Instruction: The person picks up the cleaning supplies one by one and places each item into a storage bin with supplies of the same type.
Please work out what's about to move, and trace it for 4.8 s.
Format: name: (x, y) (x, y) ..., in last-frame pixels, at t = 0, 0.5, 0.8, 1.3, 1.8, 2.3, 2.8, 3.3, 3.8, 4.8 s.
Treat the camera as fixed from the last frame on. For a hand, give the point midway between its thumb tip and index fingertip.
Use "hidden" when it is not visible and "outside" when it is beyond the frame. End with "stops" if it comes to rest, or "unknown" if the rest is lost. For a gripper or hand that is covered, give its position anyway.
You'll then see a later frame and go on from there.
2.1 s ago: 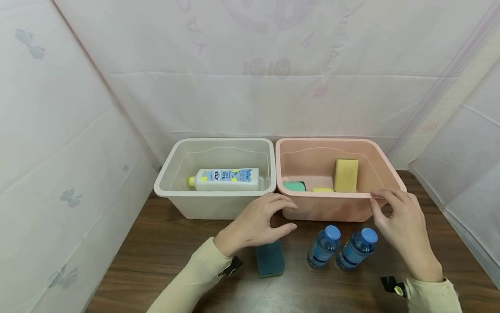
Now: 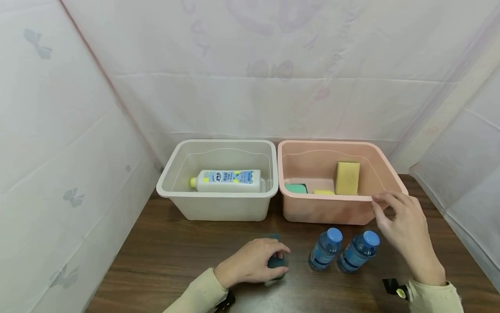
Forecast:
left hand: (283, 263) (282, 264) (281, 263) (281, 264) (280, 263) (281, 264) (280, 259) (267, 260) (268, 251) (267, 257)

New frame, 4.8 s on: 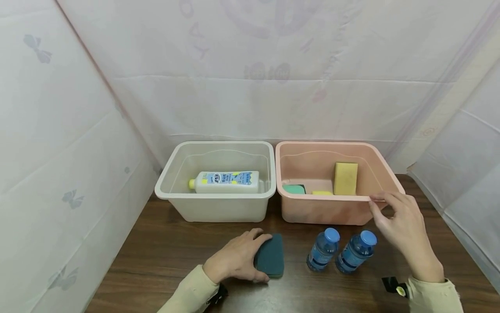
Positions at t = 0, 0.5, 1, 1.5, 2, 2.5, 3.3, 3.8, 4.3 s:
dark teal scouring sponge: (270, 256) (272, 253) (279, 253) (281, 248) (279, 246) (279, 247) (279, 241) (280, 243) (282, 238)
left hand: (265, 257) (267, 256) (274, 256) (275, 252) (274, 249) (274, 249) (274, 244) stops

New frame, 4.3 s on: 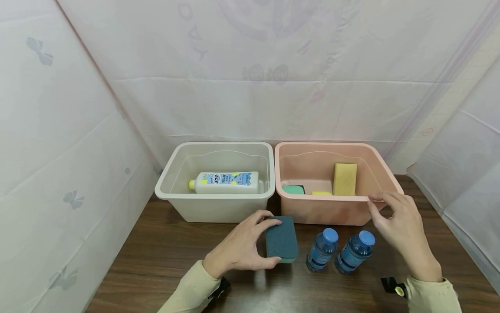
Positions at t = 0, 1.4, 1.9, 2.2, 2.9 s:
dark teal scouring sponge: (281, 238) (288, 222) (288, 220) (290, 218) (289, 212)
left hand: (275, 241) (279, 228) (280, 226) (281, 224) (279, 217)

